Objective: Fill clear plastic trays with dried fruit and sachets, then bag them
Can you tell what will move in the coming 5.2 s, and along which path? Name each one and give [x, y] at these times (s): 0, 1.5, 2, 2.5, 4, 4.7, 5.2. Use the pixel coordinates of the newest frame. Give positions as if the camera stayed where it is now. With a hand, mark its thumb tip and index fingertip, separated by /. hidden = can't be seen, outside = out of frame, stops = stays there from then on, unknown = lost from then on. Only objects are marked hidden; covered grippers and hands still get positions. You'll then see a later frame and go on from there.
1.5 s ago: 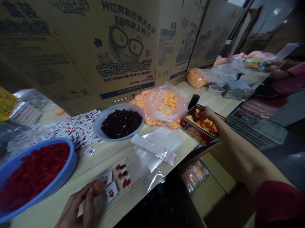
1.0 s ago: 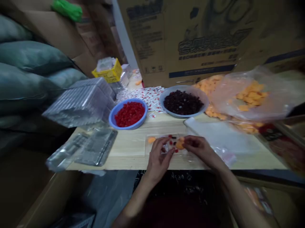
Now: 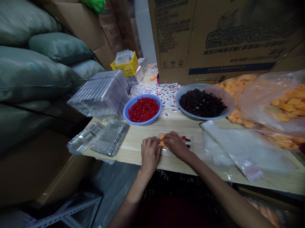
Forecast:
clear plastic lid: hidden [106, 137] [155, 141] [151, 137] [154, 142] [146, 145] [147, 144]
left hand: [161, 146]/[162, 143] [100, 139]/[103, 141] [151, 150]/[154, 152] [150, 153]/[147, 148] [158, 160]/[161, 162] [148, 157]/[150, 158] [151, 159]/[152, 160]
right hand: [164, 143]/[161, 144] [178, 153]/[176, 148] [180, 151]/[180, 145] [174, 148]/[174, 147] [161, 156]/[156, 147] [147, 166]/[148, 150] [147, 170]/[147, 153]

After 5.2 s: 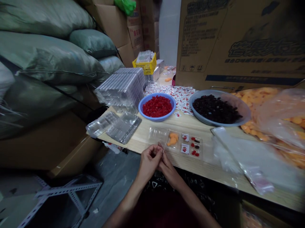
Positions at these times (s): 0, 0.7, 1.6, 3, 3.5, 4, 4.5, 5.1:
clear plastic compartment tray: [184, 144] [184, 144] [184, 144] [184, 144] [185, 141] [180, 151] [181, 151] [173, 146]
orange fruit slice: [174, 136] [174, 136] [174, 136] [174, 136] [175, 134] [169, 145] [168, 143] [163, 143]
orange fruit slice: [172, 141] [172, 141] [172, 141] [172, 141] [173, 139] [168, 152] stops
clear plastic lid: [160, 137] [152, 134] [154, 140] [187, 143] [185, 139] [181, 149] [182, 149] [175, 144]
left hand: [162, 150]/[162, 152] [142, 140]/[143, 142] [129, 127]/[129, 128] [174, 141]/[173, 138] [172, 129]/[171, 125] [170, 145]/[166, 134] [174, 147]/[174, 144] [172, 147]/[170, 141]
right hand: [158, 159]/[159, 145] [146, 132]/[146, 133] [162, 146]/[163, 139] [202, 160]/[199, 151] [202, 137]/[202, 133] [196, 147]/[199, 137] [199, 143]/[201, 134] [208, 150]/[206, 143]

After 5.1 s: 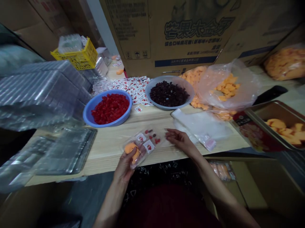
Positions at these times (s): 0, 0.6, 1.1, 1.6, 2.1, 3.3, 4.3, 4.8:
clear plastic compartment tray: [142, 146] [138, 146] [142, 147] [151, 154] [155, 158] [158, 155] [171, 144] [180, 139]
orange fruit slice: [130, 148] [126, 150] [129, 153] [139, 158] [143, 162] [147, 156] [161, 145] [171, 141]
orange fruit slice: [136, 155] [132, 157] [135, 160] [145, 167] [149, 172] [153, 167] [165, 154] [175, 145]
clear plastic lid: [142, 144] [138, 144] [141, 146] [151, 153] [155, 157] [158, 155] [172, 143] [181, 138]
clear plastic bag: hidden [177, 137] [177, 135] [173, 142] [175, 143] [170, 144] [176, 144] [182, 140]
left hand: [138, 150]/[136, 143] [133, 151]/[132, 144] [136, 156]/[135, 147] [147, 160]/[144, 152] [151, 164]/[148, 157] [156, 158]/[154, 151] [162, 151]/[164, 146] [172, 148]/[168, 154]
right hand: [170, 138]/[168, 131] [175, 144]/[173, 148] [171, 143]/[177, 148] [177, 143]/[179, 145] [173, 145]/[173, 145] [174, 145]/[171, 148] [180, 152]/[179, 154] [175, 159]/[174, 161]

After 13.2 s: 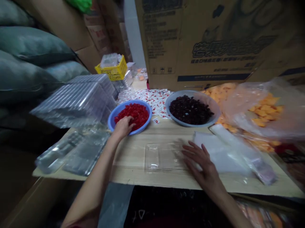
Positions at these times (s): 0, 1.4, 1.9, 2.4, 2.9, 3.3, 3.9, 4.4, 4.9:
red dried fruit piece: hidden hidden hidden hidden hidden [148, 127] [172, 150] stops
dark dried fruit piece: hidden hidden hidden hidden hidden [193, 136] [177, 151] stops
left hand: [135, 125]/[134, 121] [175, 146]/[177, 147] [138, 120]/[136, 113] [134, 128]/[131, 128] [134, 119]/[128, 123] [149, 131]/[150, 126] [137, 121]/[136, 116] [136, 115]/[134, 108] [138, 119]/[139, 117]
right hand: [187, 160]/[183, 152] [180, 147]/[176, 148] [190, 143]/[186, 144] [209, 115]/[207, 116] unknown

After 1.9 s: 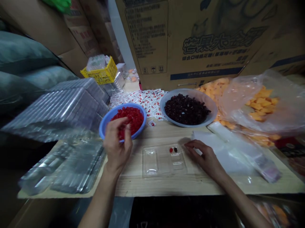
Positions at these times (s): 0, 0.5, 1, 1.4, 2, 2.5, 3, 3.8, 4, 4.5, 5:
red dried fruit piece: hidden hidden hidden [143, 132] [170, 154] stops
dark dried fruit piece: hidden hidden hidden [191, 138] [175, 155] stops
pinch of red dried fruit: hidden hidden hidden hidden hidden hidden hidden [122, 118] [121, 118] [180, 166] [178, 164]
left hand: [127, 128]/[125, 121] [128, 134]/[125, 134] [127, 124]/[121, 129] [143, 137]/[144, 131] [130, 127]/[129, 121] [129, 119]/[127, 112] [132, 124]/[133, 121] [124, 117]/[125, 117] [125, 118]/[125, 117] [182, 167]/[181, 163] [155, 125]/[157, 121]
right hand: [188, 146]/[184, 147] [206, 113]/[203, 114] unknown

